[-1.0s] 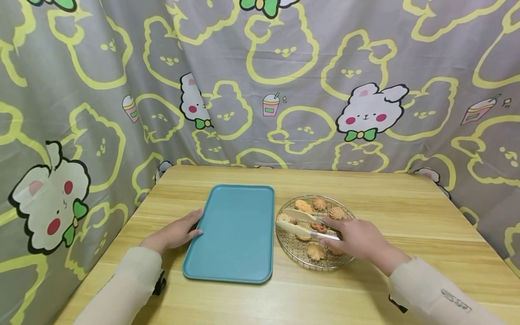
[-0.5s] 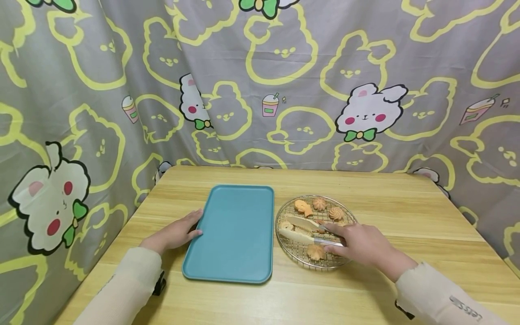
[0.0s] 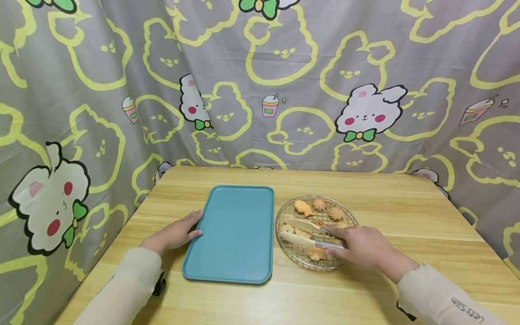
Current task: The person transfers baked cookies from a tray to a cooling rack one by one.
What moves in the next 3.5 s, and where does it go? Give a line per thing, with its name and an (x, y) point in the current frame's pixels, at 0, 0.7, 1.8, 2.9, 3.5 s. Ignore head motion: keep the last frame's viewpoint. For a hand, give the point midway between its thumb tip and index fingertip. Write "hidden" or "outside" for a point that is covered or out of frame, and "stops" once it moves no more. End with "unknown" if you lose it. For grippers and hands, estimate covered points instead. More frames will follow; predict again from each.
metal tongs with cream tips: (315, 237) (314, 236) (318, 218) (350, 207) (370, 212)
right hand: (325, 241) (325, 238) (326, 219) (360, 211) (379, 215)

